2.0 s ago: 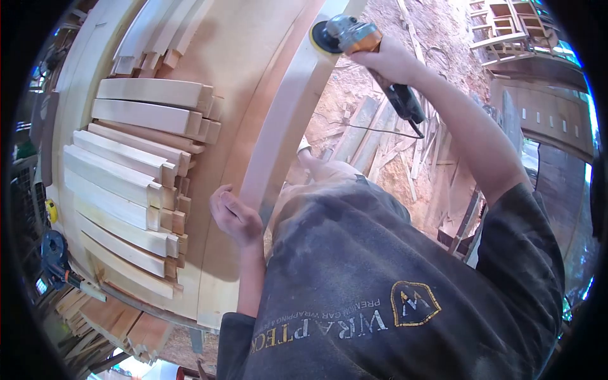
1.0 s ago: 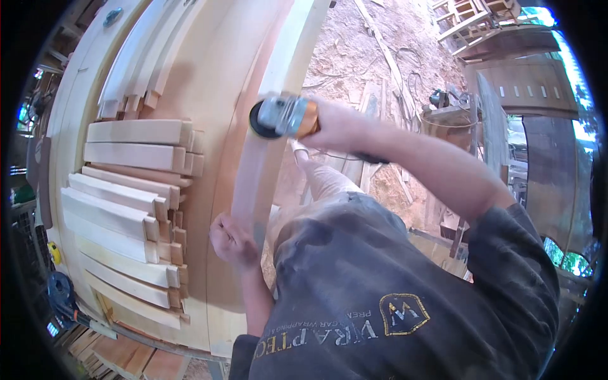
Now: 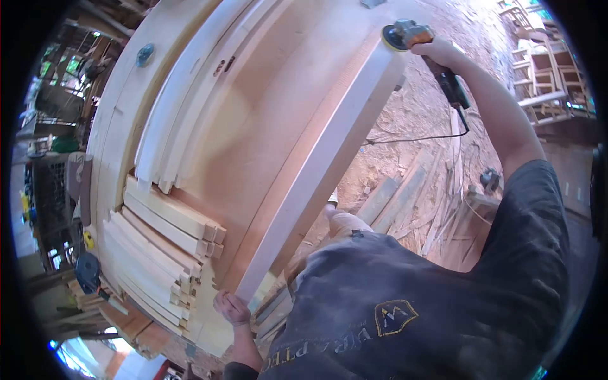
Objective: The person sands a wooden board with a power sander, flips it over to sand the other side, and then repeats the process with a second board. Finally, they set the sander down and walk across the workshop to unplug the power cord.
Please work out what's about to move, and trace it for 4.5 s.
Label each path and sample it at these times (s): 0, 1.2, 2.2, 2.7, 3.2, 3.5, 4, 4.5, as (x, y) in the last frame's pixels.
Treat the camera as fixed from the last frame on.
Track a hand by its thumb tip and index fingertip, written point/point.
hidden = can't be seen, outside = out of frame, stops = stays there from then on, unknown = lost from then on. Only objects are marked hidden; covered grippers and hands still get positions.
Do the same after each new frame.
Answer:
orange and black power sander: (425, 43) (406, 177) (278, 319) (306, 288) (349, 208) (397, 134) (425, 65) (446, 108)
long mortised wooden board: (321, 161) (285, 228) (261, 280) (281, 236) (295, 212) (326, 153) (328, 138) (329, 153)
left hand: (230, 292)/(229, 291) (257, 281)/(244, 269) (210, 313)/(228, 317) (224, 298)/(233, 297) (249, 239)/(258, 246) (316, 167)/(297, 178) (321, 174)/(295, 181) (313, 213)/(287, 196)
right hand: (415, 49)/(422, 50) (408, 171)/(393, 166) (285, 328)/(273, 311) (308, 300)/(303, 279) (345, 225)/(344, 203) (387, 148)/(387, 126) (417, 68)/(415, 65) (448, 94)/(438, 97)

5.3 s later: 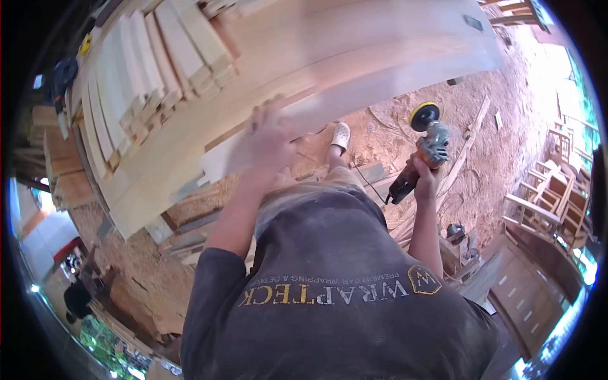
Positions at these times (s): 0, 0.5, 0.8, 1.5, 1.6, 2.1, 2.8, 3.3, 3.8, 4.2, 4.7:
orange and black power sander: (426, 160) (329, 179) (267, 203) (310, 181) (334, 170) (439, 120) (498, 99) (472, 144) (475, 168) (444, 132) (258, 170)
long mortised wooden board: (347, 97) (307, 109) (302, 118) (320, 108) (330, 104) (392, 79) (395, 76) (388, 78) (376, 75) (328, 92) (294, 103)
left hand: (299, 137)/(289, 120) (226, 162)/(211, 142) (164, 160)/(196, 156) (186, 134)/(209, 142) (212, 122)/(224, 133) (387, 91)/(369, 76) (380, 98)/(368, 79) (366, 102)/(357, 80) (360, 85)/(344, 60) (300, 97)/(277, 97) (154, 170)/(170, 155)
right hand: (416, 157)/(419, 149) (317, 189)/(329, 170) (266, 215)/(277, 191) (304, 194)/(320, 174) (322, 182)/(338, 161) (429, 123)/(437, 110) (495, 90)/(494, 91) (477, 134)/(474, 138) (479, 161)/(473, 157) (437, 127)/(435, 118) (262, 182)/(263, 154)

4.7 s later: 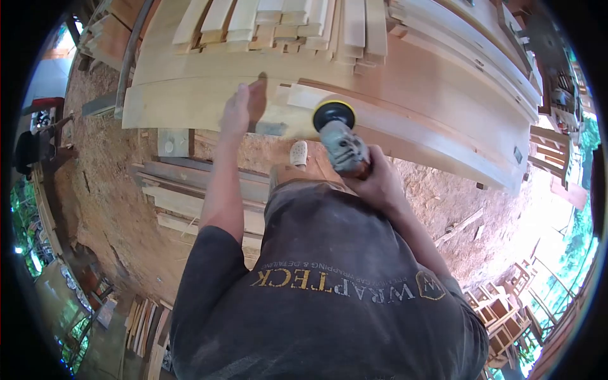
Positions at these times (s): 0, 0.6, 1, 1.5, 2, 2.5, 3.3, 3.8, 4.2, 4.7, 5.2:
orange and black power sander: (351, 160) (338, 155) (408, 176) (463, 200) (491, 212) (496, 221) (461, 240) (422, 205) (337, 188) (349, 187) (438, 208)
long mortised wooden board: (404, 133) (409, 133) (432, 145) (448, 152) (451, 153) (449, 151) (435, 158) (404, 146) (409, 151) (410, 150) (433, 158)
left hand: (240, 82)/(257, 83) (263, 58)/(290, 81) (344, 66)/(317, 81) (450, 132)/(433, 130) (444, 132)/(430, 134) (445, 129)/(429, 124) (417, 163)/(418, 151) (329, 127)/(311, 116) (297, 80)/(308, 107) (297, 79)/(306, 105) (391, 131)/(373, 124)
right hand: (349, 171)/(364, 151) (334, 168)/(353, 154) (399, 184)/(414, 174) (458, 200)/(463, 193) (487, 209)/(488, 207) (503, 214)/(501, 213) (468, 238)/(461, 233) (409, 207)/(419, 198) (335, 199)/(349, 181) (348, 200)/(363, 184) (429, 208)/(439, 199)

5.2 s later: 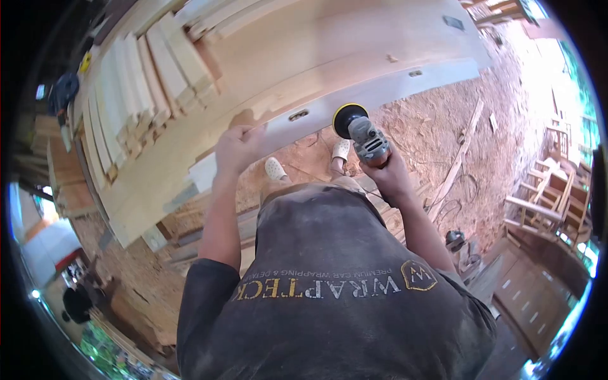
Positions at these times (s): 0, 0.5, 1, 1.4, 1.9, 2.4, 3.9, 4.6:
orange and black power sander: (374, 152) (445, 120) (479, 108) (477, 117) (422, 139) (435, 145) (412, 130) (411, 130)
long mortised wooden board: (333, 106) (359, 94) (361, 95) (359, 95) (308, 117) (226, 162) (249, 150) (250, 148)
left hand: (261, 125)/(250, 129) (370, 116)/(354, 91) (362, 114)/(353, 92) (363, 113)/(352, 91) (327, 132)/(313, 108) (276, 155)/(265, 140) (286, 155)/(282, 145) (285, 155)/(281, 144)
right hand: (361, 160)/(371, 141) (434, 124)/(436, 119) (471, 105)/(469, 107) (484, 105)/(481, 107) (437, 129)/(428, 124) (444, 135)/(438, 130) (400, 136)/(406, 130) (400, 135)/(406, 129)

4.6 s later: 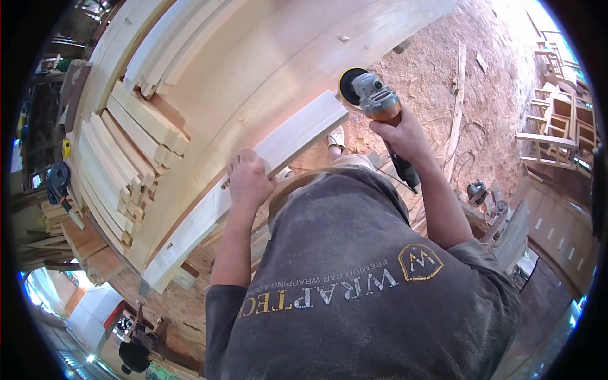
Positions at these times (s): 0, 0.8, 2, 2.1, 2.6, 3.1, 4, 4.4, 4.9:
orange and black power sander: (385, 111) (401, 115) (381, 100) (385, 98) (384, 96) (401, 107) (377, 101) (372, 103) (422, 103)
long mortised wooden board: (233, 180) (223, 177) (213, 171) (213, 171) (208, 171) (203, 166) (206, 173) (204, 172) (210, 166)
left hand: (268, 176)/(261, 167) (258, 161)/(248, 142) (267, 143)/(241, 135) (268, 143)/(241, 137) (267, 141)/(241, 131) (260, 135)/(239, 122) (266, 145)/(244, 124) (264, 144)/(244, 119) (251, 142)/(244, 133)
right hand: (372, 122)/(380, 111) (388, 120)/(391, 116) (366, 108)/(375, 100) (371, 106)/(378, 103) (372, 106)/(377, 104) (388, 113)/(389, 108) (364, 114)/(372, 97) (361, 113)/(366, 101) (412, 103)/(410, 103)

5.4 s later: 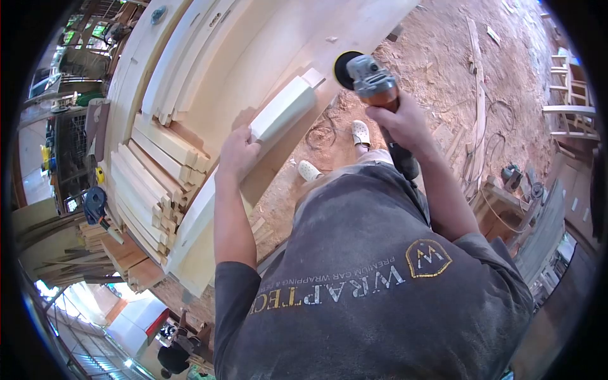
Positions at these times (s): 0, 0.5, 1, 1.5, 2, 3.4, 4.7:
orange and black power sander: (382, 97) (354, 97) (367, 88) (371, 88) (432, 101) (416, 93) (357, 100)
long mortised wooden board: (216, 180) (217, 183) (216, 183) (220, 185) (228, 190) (128, 239) (225, 187)
left hand: (253, 144)/(248, 142) (256, 141)/(250, 139) (257, 138)/(251, 137) (260, 142)/(254, 140) (201, 202)/(214, 214) (199, 264)/(182, 270) (273, 140)/(254, 135)
right hand: (371, 108)/(378, 98) (341, 110)/(349, 94) (353, 100)/(365, 89) (360, 101)/(367, 94) (434, 80)/(425, 76) (415, 81)/(405, 82) (343, 113)/(353, 97)

